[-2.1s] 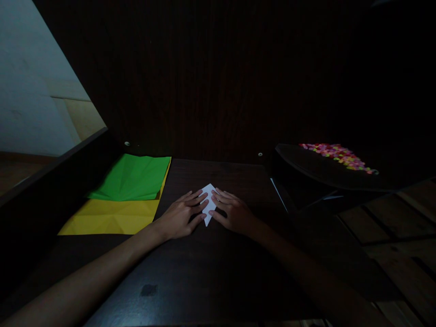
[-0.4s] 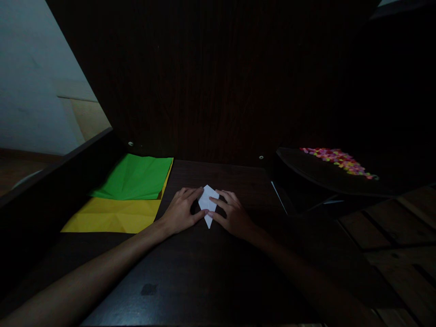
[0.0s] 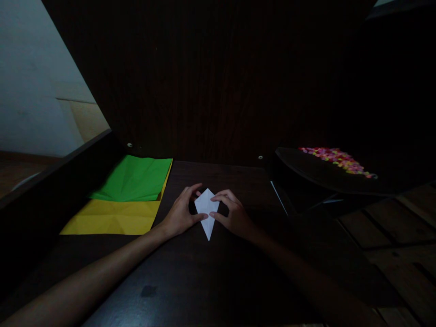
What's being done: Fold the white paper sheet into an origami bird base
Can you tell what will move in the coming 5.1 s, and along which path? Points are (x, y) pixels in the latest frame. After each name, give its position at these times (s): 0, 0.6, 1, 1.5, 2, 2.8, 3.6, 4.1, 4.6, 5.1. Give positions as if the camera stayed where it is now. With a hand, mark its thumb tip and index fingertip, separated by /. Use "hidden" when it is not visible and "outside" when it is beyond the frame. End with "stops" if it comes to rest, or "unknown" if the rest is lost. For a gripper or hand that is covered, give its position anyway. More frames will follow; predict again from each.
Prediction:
folded white paper: (207, 210) (208, 214) (208, 219) (212, 220) (212, 220) (212, 220) (212, 219) (213, 221) (212, 226) (212, 224)
left hand: (207, 215)/(202, 186) (212, 212)/(211, 200) (211, 210)/(209, 205) (205, 207)/(210, 204) (211, 214)/(210, 208) (211, 213)/(210, 209) (209, 206)/(212, 207) (211, 209)/(212, 212) (211, 211)/(211, 215) (214, 212)/(212, 217)
right hand: (212, 213)/(211, 201) (211, 210)/(213, 199) (212, 209)/(211, 204) (217, 208)/(210, 209) (217, 205)/(216, 206) (218, 204)/(221, 216) (219, 201)/(221, 212) (214, 208)/(221, 215) (213, 212)/(216, 215) (213, 211)/(217, 215)

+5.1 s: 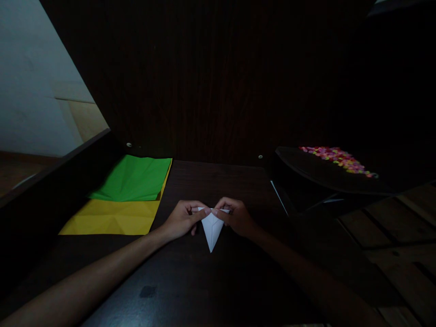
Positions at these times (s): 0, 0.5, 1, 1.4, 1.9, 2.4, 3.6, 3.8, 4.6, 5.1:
folded white paper: (211, 224) (212, 225) (214, 225) (214, 224) (215, 223) (215, 228) (214, 221) (214, 221) (211, 215) (215, 210)
left hand: (213, 212)/(212, 216) (212, 213)/(213, 215) (212, 212)/(214, 216) (210, 209)/(213, 214) (209, 209)/(213, 216) (213, 216)/(214, 220) (210, 210)/(212, 214) (211, 211)/(214, 214) (209, 208)/(211, 204) (207, 204)/(206, 215)
right hand: (213, 211)/(217, 214) (213, 212)/(216, 214) (214, 212)/(217, 214) (214, 211)/(218, 214) (215, 210)/(218, 212) (212, 214)/(217, 217) (216, 203)/(220, 213) (216, 204)/(219, 213) (221, 195)/(225, 214) (218, 203)/(218, 205)

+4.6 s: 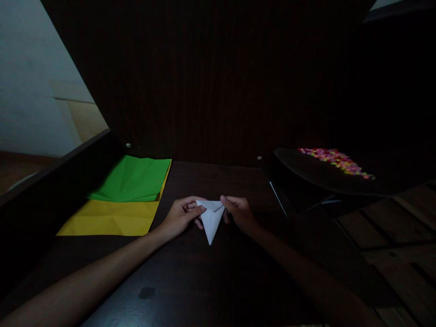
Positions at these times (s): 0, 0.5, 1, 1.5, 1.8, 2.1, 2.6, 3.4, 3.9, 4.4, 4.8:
folded white paper: (211, 216) (214, 211) (214, 209) (214, 213) (213, 227) (210, 217) (207, 216) (211, 222) stops
left hand: (209, 209)/(210, 205) (206, 204)/(205, 216) (206, 204)/(208, 221) (204, 212)/(210, 200) (208, 222)/(213, 207) (210, 216)/(204, 213) (211, 214)/(203, 206) (208, 210)/(212, 209) (204, 207)/(211, 207) (211, 211)/(212, 214) (210, 211)/(211, 213)
right hand: (220, 196)/(224, 214) (217, 204)/(217, 205) (214, 209)/(216, 205) (215, 213)/(213, 193) (212, 223)/(215, 212) (212, 219)/(213, 220) (216, 209)/(211, 206) (212, 210)/(207, 206) (216, 211)/(209, 211) (220, 203)/(212, 207) (215, 206)/(216, 211)

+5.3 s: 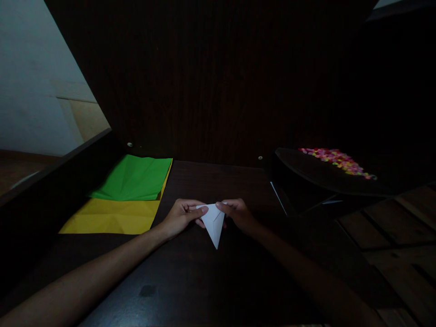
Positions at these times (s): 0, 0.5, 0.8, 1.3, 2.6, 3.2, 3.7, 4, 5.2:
folded white paper: (213, 220) (217, 226) (219, 227) (218, 226) (218, 220) (216, 208) (215, 206) (214, 210) (213, 223)
left hand: (210, 211)/(213, 212) (212, 212)/(211, 224) (212, 212)/(212, 225) (212, 212)/(212, 219) (210, 210)/(212, 220) (207, 206)/(209, 194) (203, 200)/(205, 211) (205, 199)/(205, 209) (212, 213)/(211, 215)
right hand: (216, 204)/(216, 215) (218, 206)/(223, 220) (218, 205)/(226, 218) (217, 207)/(220, 217) (219, 202)/(223, 214) (222, 198)/(219, 200) (221, 199)/(220, 205) (220, 201)/(220, 207) (216, 204)/(220, 213)

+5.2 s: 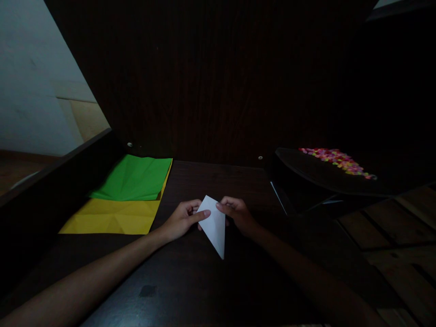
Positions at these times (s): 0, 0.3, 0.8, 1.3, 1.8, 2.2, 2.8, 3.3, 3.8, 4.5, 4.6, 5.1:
folded white paper: (213, 223) (213, 224) (210, 219) (204, 221) (203, 223) (206, 224) (206, 220) (206, 221) (205, 223) (205, 217) (205, 217) (210, 214)
left hand: (212, 213)/(211, 215) (211, 212)/(211, 214) (211, 210)/(211, 210) (208, 205)/(209, 211) (207, 204)/(208, 212) (206, 203)/(207, 210) (206, 202)/(208, 207) (205, 201)/(207, 207) (207, 201)/(206, 209) (204, 197)/(206, 204) (204, 197)/(206, 203) (206, 208)/(208, 207)
right hand: (216, 205)/(220, 213) (215, 205)/(220, 212) (216, 205)/(220, 212) (213, 213)/(213, 211) (213, 213)/(216, 213) (215, 211)/(224, 217) (213, 214)/(222, 212) (214, 216)/(211, 204) (218, 213)/(218, 214) (215, 217)/(221, 204) (215, 216)/(221, 200) (218, 205)/(226, 191)

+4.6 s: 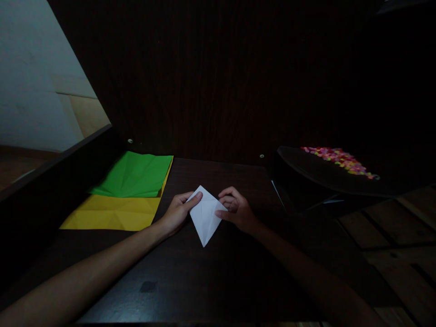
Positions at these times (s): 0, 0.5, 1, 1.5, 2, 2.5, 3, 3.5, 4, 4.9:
folded white paper: (206, 214) (210, 212) (208, 205) (203, 197) (202, 194) (205, 190) (206, 191) (207, 189) (208, 190) (213, 210)
left hand: (204, 195)/(207, 201) (206, 205)/(208, 205) (202, 203)/(203, 201) (199, 196)/(198, 195) (197, 193)/(196, 192) (203, 202)/(199, 187) (210, 209)/(200, 189) (208, 203)/(203, 187) (205, 197)/(204, 189) (207, 208)/(197, 177)
right hand: (215, 213)/(221, 198) (218, 202)/(226, 189) (217, 207)/(222, 190) (217, 205)/(223, 190) (220, 200)/(224, 191) (224, 196)/(228, 191) (224, 194)/(229, 189) (223, 195)/(227, 187) (223, 197)/(229, 189) (224, 197)/(227, 182)

